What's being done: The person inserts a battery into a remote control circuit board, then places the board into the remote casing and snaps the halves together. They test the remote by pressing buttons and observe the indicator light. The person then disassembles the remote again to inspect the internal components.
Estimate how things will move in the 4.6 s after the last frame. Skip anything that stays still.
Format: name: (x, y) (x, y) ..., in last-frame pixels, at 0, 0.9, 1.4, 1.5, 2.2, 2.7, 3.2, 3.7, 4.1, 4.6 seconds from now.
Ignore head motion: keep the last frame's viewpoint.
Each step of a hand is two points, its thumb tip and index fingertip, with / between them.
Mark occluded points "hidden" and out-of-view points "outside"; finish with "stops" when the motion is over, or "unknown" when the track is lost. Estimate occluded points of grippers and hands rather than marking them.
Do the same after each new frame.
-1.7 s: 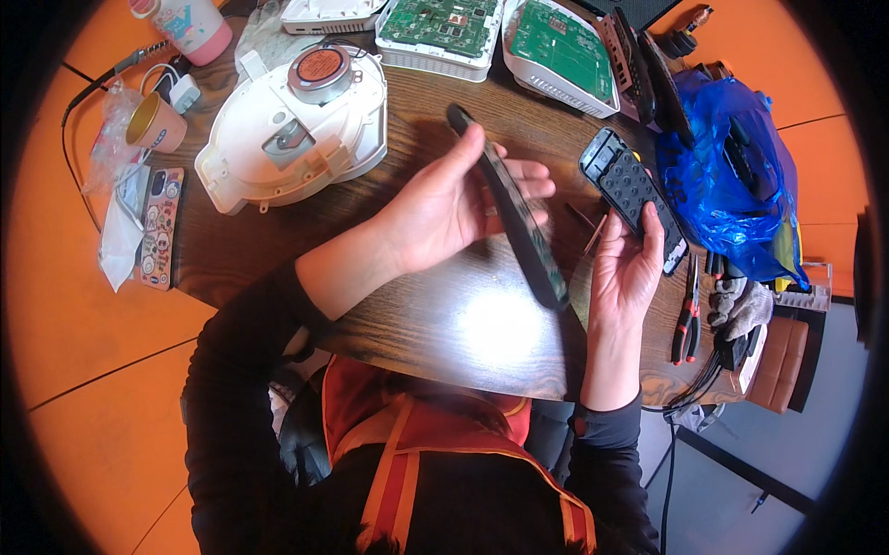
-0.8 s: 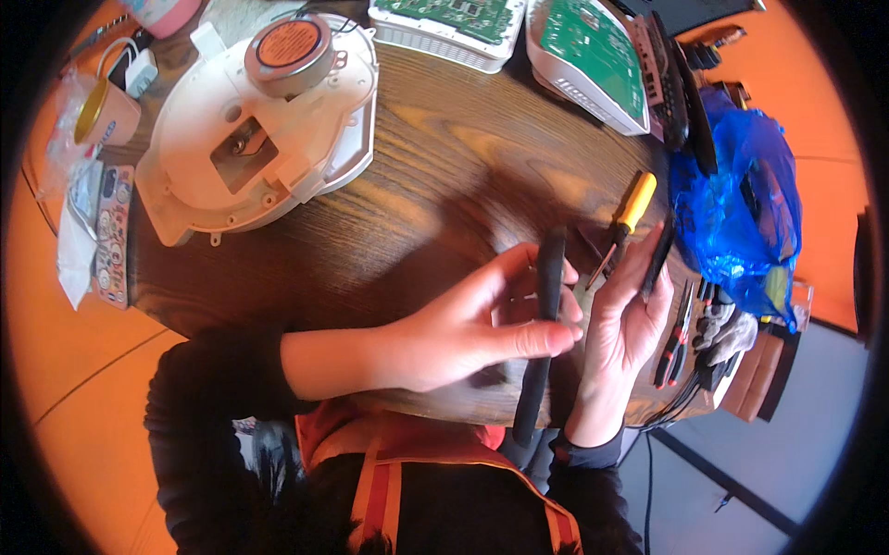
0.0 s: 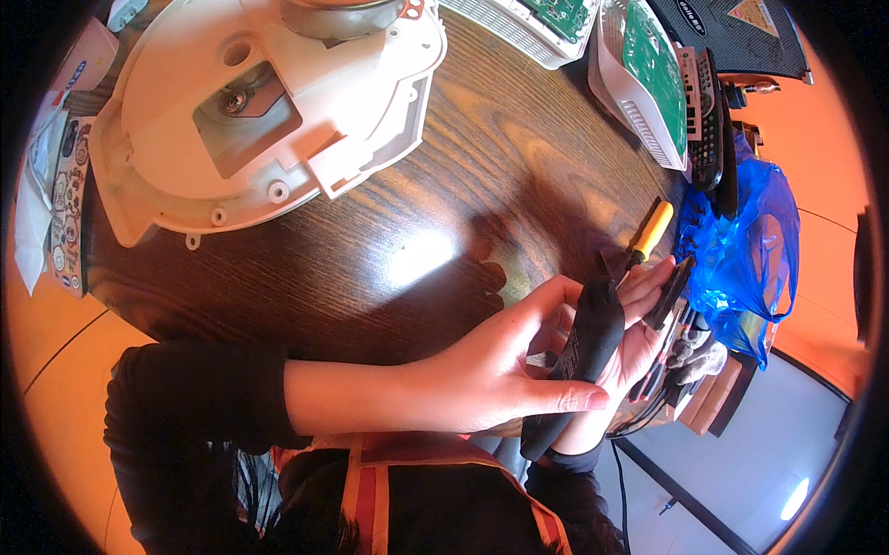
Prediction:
black remote back casing with green circuit board: (576, 364) (576, 355) (559, 333) (559, 307) (526, 253) (511, 291) (519, 299) stops
black remote front casing with rubber keypad: (670, 294) (666, 301) (658, 279) (659, 273) (658, 273) (662, 287) (666, 291) (662, 283) (668, 293) (667, 293)
left hand: (590, 405)/(601, 320) (596, 363)/(602, 299) (570, 236)/(590, 261) (556, 180)/(592, 225) (497, 121)/(550, 174) (506, 153)/(561, 208) (523, 161)/(569, 217) unknown
right hand: (668, 294)/(663, 262) (680, 322)/(680, 272) (679, 303)/(677, 263) (677, 295)/(672, 263) (671, 279)/(673, 265) (675, 289)/(685, 266) (685, 295)/(687, 277) (673, 288)/(685, 270) (685, 296)/(693, 278) (684, 295)/(692, 277)

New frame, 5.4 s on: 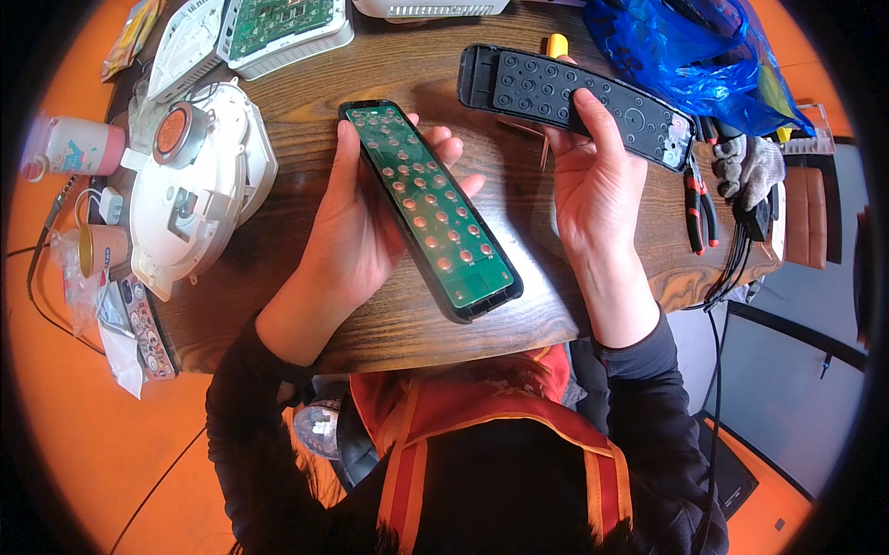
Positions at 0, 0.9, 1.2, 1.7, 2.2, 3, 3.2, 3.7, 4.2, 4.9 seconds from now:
black remote back casing with green circuit board: (432, 205) (440, 204) (440, 203) (458, 238) (465, 252) (469, 246) (456, 240) (392, 181) (398, 188) (385, 165)
black remote front casing with rubber keypad: (579, 103) (580, 113) (579, 112) (597, 134) (522, 211) (591, 111) (578, 104) (542, 145) (512, 161) (479, 145)
left hand: (330, 124)/(423, 114) (344, 125)/(417, 123) (346, 125)/(416, 122) (385, 139)/(463, 140) (420, 171)/(453, 119) (413, 155)/(463, 133) (396, 153)/(456, 130) (400, 142)/(394, 111) (388, 163)/(354, 103) (456, 213)/(450, 222)
right hand: (587, 96)/(600, 70) (600, 108)/(599, 77) (599, 110)/(607, 80) (604, 145)/(635, 89) (504, 278)/(499, 257) (600, 108)/(604, 75) (603, 105)/(594, 74) (567, 121)/(547, 96) (518, 147)/(512, 120) (476, 177)/(475, 105)

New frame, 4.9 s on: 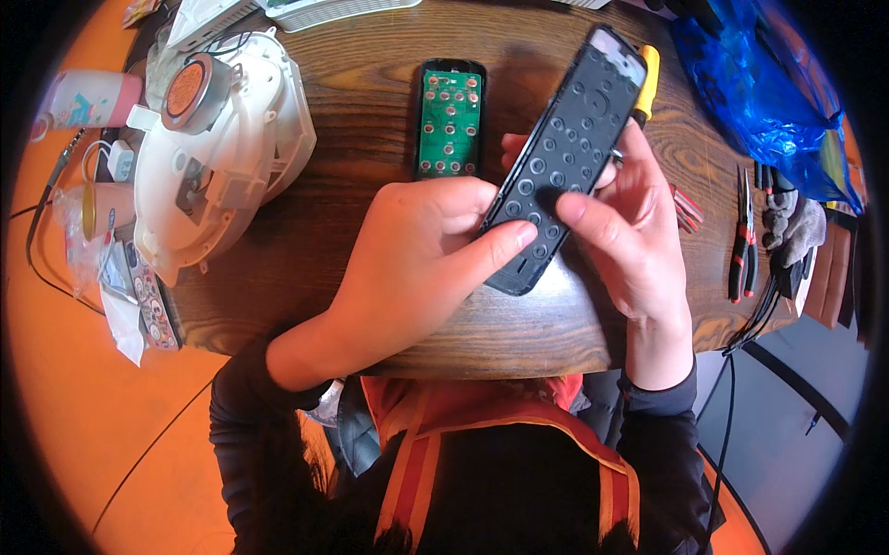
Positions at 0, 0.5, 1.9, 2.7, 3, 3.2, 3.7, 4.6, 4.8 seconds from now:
black remote back casing with green circuit board: (449, 160) (449, 160) (449, 160) (449, 160) (449, 160) (449, 160) (474, 204) (539, 267) (590, 181)
black remote front casing with rubber keypad: (565, 160) (577, 169) (598, 210) (608, 219) (609, 232) (566, 155) (395, 33) (413, 52) (456, 90)
left hand: (525, 231)/(513, 237) (512, 253)/(517, 255) (532, 294)/(504, 301) (534, 298)/(514, 304) (553, 301)/(540, 300) (526, 236)/(530, 225) (395, 69)/(416, 35) (439, 93)/(429, 35) (482, 141)/(469, 73)
right hand: (561, 200)/(566, 110) (566, 181)/(580, 105) (668, 142)/(648, 107) (675, 154)/(662, 112) (708, 143)/(654, 96) (726, 134)/(683, 89) (513, 252)/(453, 224) (578, 249)/(552, 221) (604, 248)/(614, 142)

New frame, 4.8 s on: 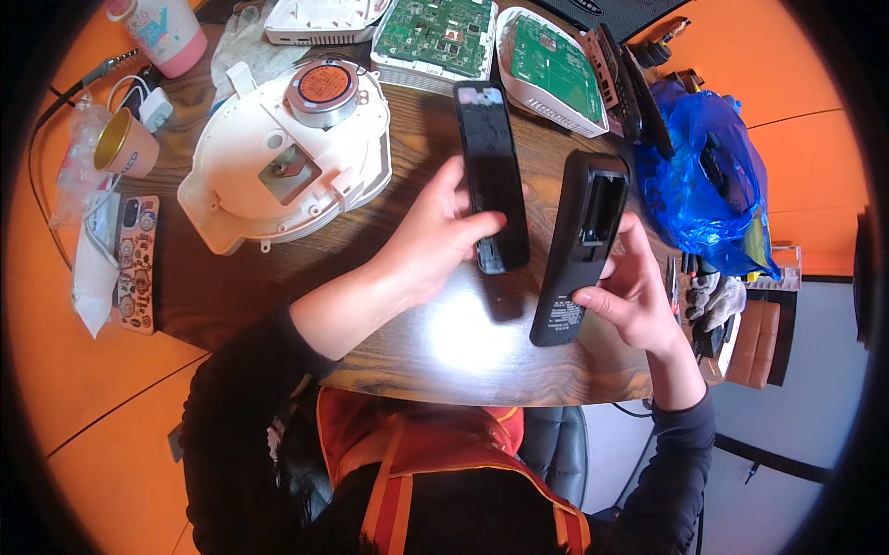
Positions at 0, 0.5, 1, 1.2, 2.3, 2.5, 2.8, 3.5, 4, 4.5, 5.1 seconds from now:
black remote back casing with green circuit board: (579, 250) (558, 221) (542, 197) (535, 200) (526, 201) (525, 199) (527, 198) (518, 196) (509, 190) (494, 175) (499, 178)
black remote front casing with rubber keypad: (492, 176) (509, 205) (508, 201) (505, 203) (511, 222) (509, 218) (511, 217) (512, 217) hidden hidden hidden
left hand: (504, 216)/(500, 166) (522, 253)/(510, 186) (495, 201)/(513, 191) (500, 202)/(519, 190) (510, 217)/(525, 200) (514, 214)/(526, 197) (535, 243)/(533, 196) (544, 246)/(527, 198) (536, 230)/(522, 184) (515, 241)/(503, 175) (516, 251)/(490, 178)
right hand: (578, 296)/(592, 229) (571, 251)/(566, 183) (565, 222)/(553, 169) (561, 224)/(542, 172) (547, 220)/(539, 177) (547, 223)/(542, 176) (548, 230)/(546, 181) (546, 220)/(555, 193) (543, 219)/(557, 189) (527, 215)/(552, 175) (505, 194)/(542, 124)

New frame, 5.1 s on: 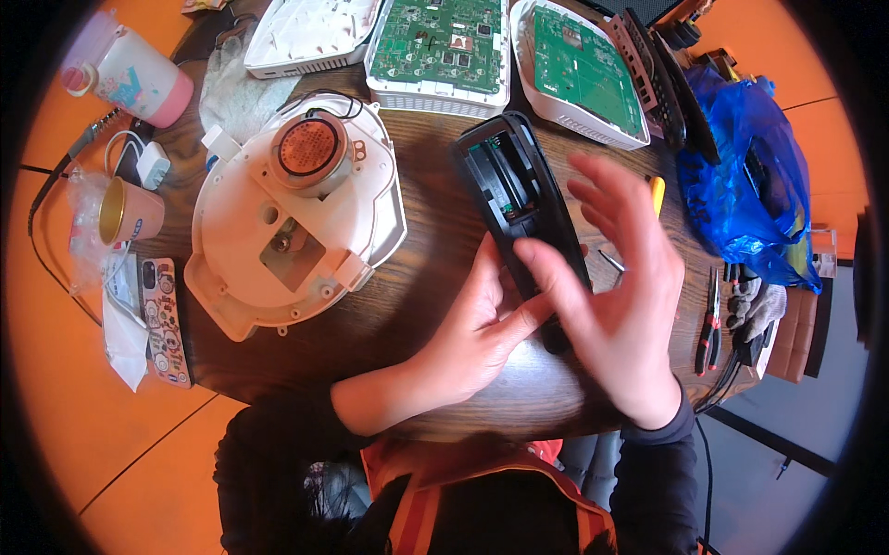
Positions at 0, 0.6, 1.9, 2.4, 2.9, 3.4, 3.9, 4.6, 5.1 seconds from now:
black remote back casing with green circuit board: (528, 229) (557, 245) (579, 258) (594, 264) (591, 268) (592, 274) (597, 275) (616, 295) (622, 306)
black remote front casing with rubber keypad: hidden hidden hidden hidden hidden hidden hidden (626, 245) (629, 268)
left hand: (549, 298)/(519, 211) (568, 320)/(555, 239) (574, 336)/(568, 263) (570, 334)/(569, 273) (571, 339)/(571, 276) (574, 342)/(573, 283) (578, 347)/(579, 297) (575, 370)/(571, 319) (573, 369)/(570, 318)
right hand: (535, 248)/(576, 162) (585, 195)/(588, 128) (604, 197)/(621, 140) (617, 241)/(624, 167) (607, 243)/(624, 168) (610, 249)/(625, 175) (624, 230)/(632, 159) (624, 301)/(634, 204) (676, 295)/(646, 242)

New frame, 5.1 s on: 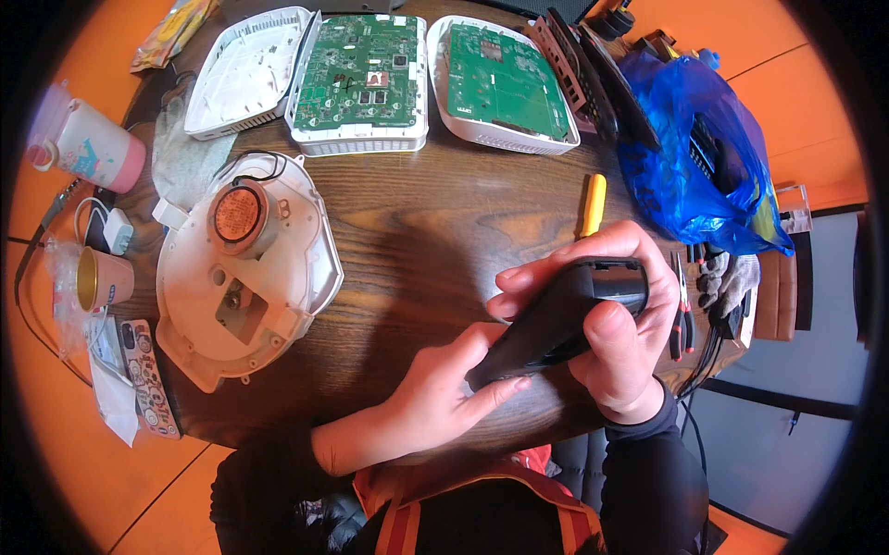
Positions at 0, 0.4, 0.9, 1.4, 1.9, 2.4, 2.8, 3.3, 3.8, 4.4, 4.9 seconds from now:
black remote back casing with green circuit board: (556, 319) (554, 310) (555, 316) (550, 331) (571, 405) (564, 406) (559, 422) (563, 433) (560, 450) (552, 417) (552, 424)
black remote front casing with rubber keypad: (558, 280) (561, 266) (559, 273) (556, 300) (566, 385) (551, 369) (547, 381) (552, 390) (555, 417) (548, 389) (545, 395)
left hand: (526, 383)/(515, 334) (522, 379)/(511, 328) (519, 378)/(509, 332) (525, 391)/(515, 336) (507, 380)/(523, 356) (494, 346)/(510, 310) (490, 349)/(506, 314) (484, 344)/(505, 309) (503, 352)/(512, 323) (502, 348)/(517, 315) (500, 356)/(525, 317)
right hand: (590, 310)/(560, 256) (593, 302)/(550, 236) (583, 317)/(527, 240) (572, 366)/(544, 274) (540, 453)/(528, 381) (568, 500)/(581, 393) (548, 519)/(583, 421) (553, 529)/(587, 430) (624, 503)/(578, 434) (571, 467)/(558, 396) (571, 482)/(567, 413)

